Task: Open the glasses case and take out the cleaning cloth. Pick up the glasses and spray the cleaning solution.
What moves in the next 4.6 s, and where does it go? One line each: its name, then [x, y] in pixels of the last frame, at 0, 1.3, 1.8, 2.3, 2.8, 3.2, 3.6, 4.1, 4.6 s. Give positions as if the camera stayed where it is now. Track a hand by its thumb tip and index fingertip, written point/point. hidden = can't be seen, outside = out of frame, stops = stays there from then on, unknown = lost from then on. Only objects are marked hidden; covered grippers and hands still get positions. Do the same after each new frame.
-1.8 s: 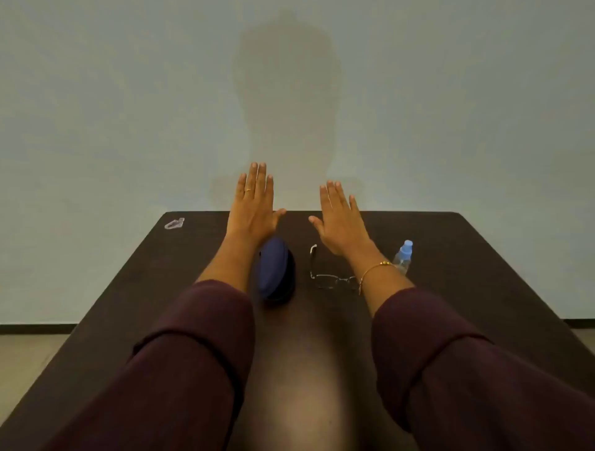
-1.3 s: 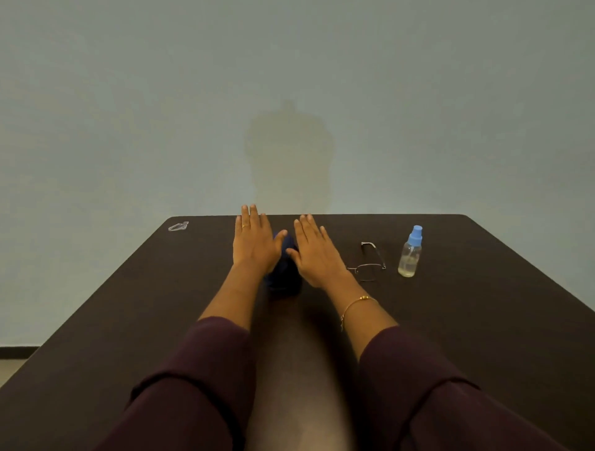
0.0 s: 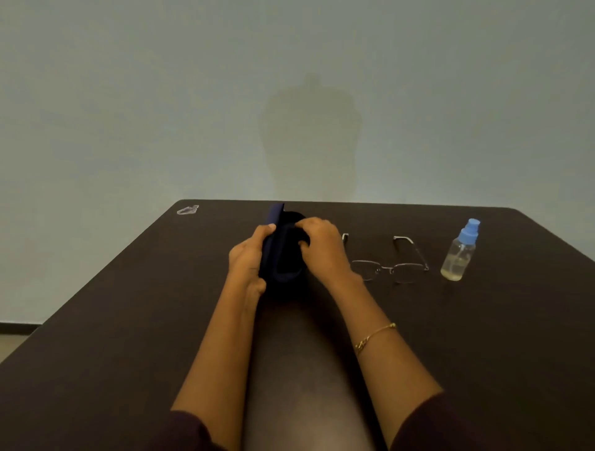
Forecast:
navy blue glasses case: [282, 247] [262, 259] [274, 256] stops
metal-framed glasses: [385, 268] [385, 268] [385, 268] [379, 270] [377, 234] [385, 224] [397, 217] [406, 218] [407, 221]
small spray bottle with blue top: [460, 251] [460, 251] [460, 251] [460, 251] [455, 247] [450, 244] [446, 249] [462, 247] [472, 249]
left hand: [275, 227]/[276, 238] [268, 231]/[255, 240] [255, 200]/[251, 203] [346, 257]/[349, 270] [339, 226]/[347, 235] [351, 222]/[358, 232] [363, 214]/[367, 224] [372, 214]/[377, 226] [379, 219]/[377, 227]
right hand: [308, 237]/[297, 226] [302, 260]/[290, 247] [353, 218]/[348, 214] [414, 258]/[413, 259] [464, 221]/[478, 202] [440, 241]/[477, 209] [446, 236]/[460, 206] [455, 232]/[469, 209] [465, 235]/[477, 216]

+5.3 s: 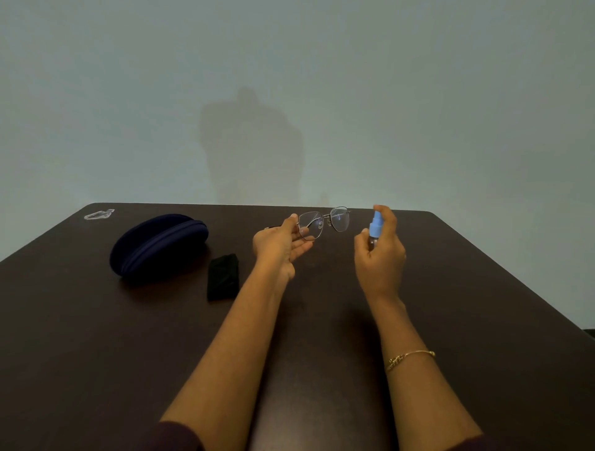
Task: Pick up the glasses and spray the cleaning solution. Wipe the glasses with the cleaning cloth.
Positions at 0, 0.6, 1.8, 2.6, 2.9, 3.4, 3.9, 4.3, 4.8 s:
black cleaning cloth: [223, 277] [223, 277] [223, 277] [223, 277] [220, 278] [269, 262] [319, 224] [316, 220] [325, 214]
metal-framed glasses: [325, 219] [326, 219] [310, 225] [247, 212] [242, 217] [244, 215] [275, 205] [293, 207] [299, 210]
small spray bottle with blue top: [373, 240] [391, 241] [379, 244] stops
left hand: [296, 216]/[298, 224] [297, 216]/[296, 225] [273, 223]/[278, 228] [210, 206]/[218, 215] [209, 211]/[218, 221] [212, 212]/[221, 221] [243, 212]/[252, 221] [258, 216]/[268, 224] [305, 234]/[274, 184]
right hand: [365, 229]/[376, 207] [383, 230]/[393, 209] [354, 241]/[399, 212] [270, 250]/[274, 250] [214, 288]/[212, 274] [273, 219]/[272, 214] [329, 202]/[335, 197] [320, 203]/[334, 192] [329, 205]/[337, 200]

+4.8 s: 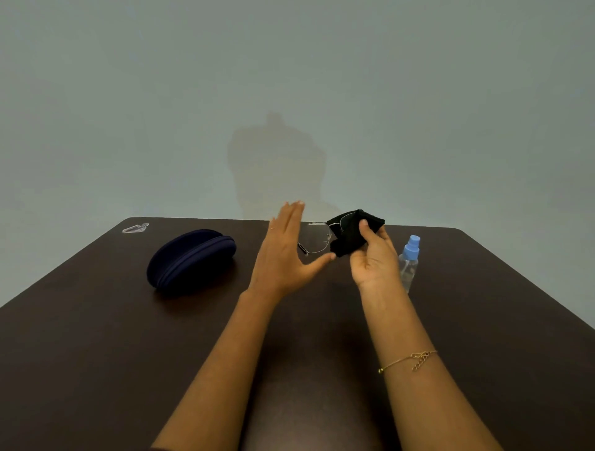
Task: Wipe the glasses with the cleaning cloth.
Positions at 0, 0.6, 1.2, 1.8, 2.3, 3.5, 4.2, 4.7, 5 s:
black cleaning cloth: [351, 232] [342, 239] [352, 250] [357, 248] [360, 249] [356, 247] [359, 263] [362, 238] [351, 226]
metal-framed glasses: [328, 229] [322, 230] [329, 242] [332, 242] [333, 243] [329, 228] [307, 221] [325, 224] [329, 224]
left hand: [332, 252]/[302, 202] [318, 253]/[308, 216] [323, 264]/[320, 227] [322, 264]/[325, 225] [318, 267]/[321, 230] [325, 255]/[313, 216] [302, 245]/[288, 210] [325, 248]/[306, 213] [330, 248]/[312, 214]
right hand: [356, 223]/[363, 218] [334, 228]/[346, 221] [343, 231]/[347, 236] [354, 226]/[351, 238] [362, 226]/[357, 239] [354, 227]/[357, 233] [364, 238]/[361, 232] [373, 210]/[370, 220] [349, 219]/[351, 208]

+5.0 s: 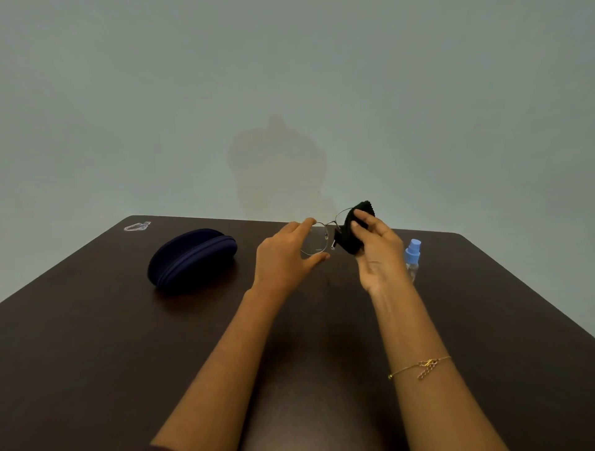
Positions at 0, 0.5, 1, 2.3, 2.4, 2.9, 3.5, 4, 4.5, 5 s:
black cleaning cloth: [352, 229] [362, 234] [361, 247] [359, 245] [359, 245] [359, 245] [368, 250] [356, 244] stops
metal-framed glasses: [330, 226] [335, 232] [336, 238] [335, 233] [335, 234] [335, 237] [342, 245] [331, 233] [327, 224] [333, 232]
left hand: [330, 250]/[313, 216] [334, 257]/[323, 216] [319, 277]/[323, 239] [332, 258]/[321, 217] [332, 260]/[323, 217] [329, 261]/[325, 220] [324, 282]/[326, 241] [331, 258]/[316, 218] [329, 248]/[310, 212] [335, 257]/[327, 218]
right hand: [350, 222]/[353, 211] [349, 224]/[360, 230] [346, 226]/[360, 240] [348, 230]/[348, 228] [347, 230]/[343, 228] [345, 229]/[345, 231] [360, 227]/[361, 243] [344, 229]/[343, 234] stops

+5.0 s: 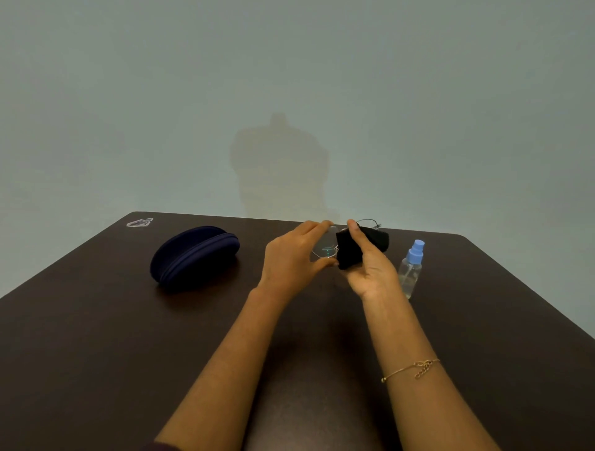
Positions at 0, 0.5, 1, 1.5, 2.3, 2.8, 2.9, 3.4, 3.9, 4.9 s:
black cleaning cloth: [358, 245] [371, 245] [357, 240] [336, 242] [338, 235] [333, 220] [335, 221] [343, 231] [343, 238] [349, 246]
metal-framed glasses: [337, 232] [344, 236] [314, 215] [326, 219] [333, 209] [324, 201] [325, 203] [338, 211] [340, 219] [350, 226]
left hand: [339, 257]/[331, 217] [338, 263]/[328, 223] [318, 237]/[294, 203] [337, 230]/[306, 209] [334, 223]/[316, 199] [322, 232]/[299, 183] [322, 234]/[303, 185] [336, 244]/[312, 184] [341, 254]/[320, 188] [334, 254]/[308, 184]
right hand: [345, 224]/[346, 232] [368, 227]/[366, 239] [343, 236]/[368, 237] [334, 225]/[328, 228] [338, 215]/[328, 214] [356, 204]/[333, 207] [330, 219]/[328, 210] [326, 226]/[326, 224] [327, 222]/[323, 226] [313, 241]/[322, 247]

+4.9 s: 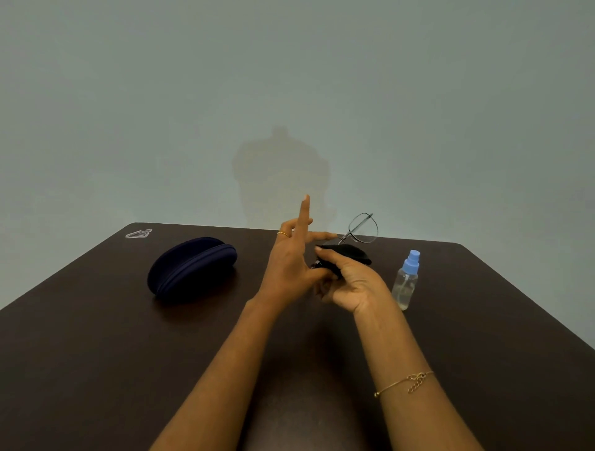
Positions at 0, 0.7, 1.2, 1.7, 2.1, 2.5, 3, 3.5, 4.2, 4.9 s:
black cleaning cloth: [344, 257] [362, 252] [367, 273] [369, 249] [322, 254] [313, 268] [331, 283] [303, 269] [334, 252] [355, 256]
metal-framed glasses: [345, 237] [315, 224] [314, 231] [319, 223] [298, 236] [282, 242] [277, 236] [275, 234] [281, 235] [269, 209]
left hand: [330, 265]/[303, 197] [318, 234]/[263, 196] [276, 219]/[282, 211] [274, 217]/[271, 218] [310, 219]/[325, 240] [301, 228]/[313, 248] [294, 224]/[291, 239] [288, 222]/[299, 239] [295, 225]/[301, 237] [287, 220]/[281, 212]
right hand: [308, 253]/[317, 258] [361, 241]/[360, 247] [360, 231]/[341, 242] [333, 233]/[339, 218] [302, 261]/[309, 229] [296, 276]/[295, 237] [334, 257]/[332, 265] [304, 259]/[304, 251] [338, 243]/[335, 238] [372, 244]/[369, 223]

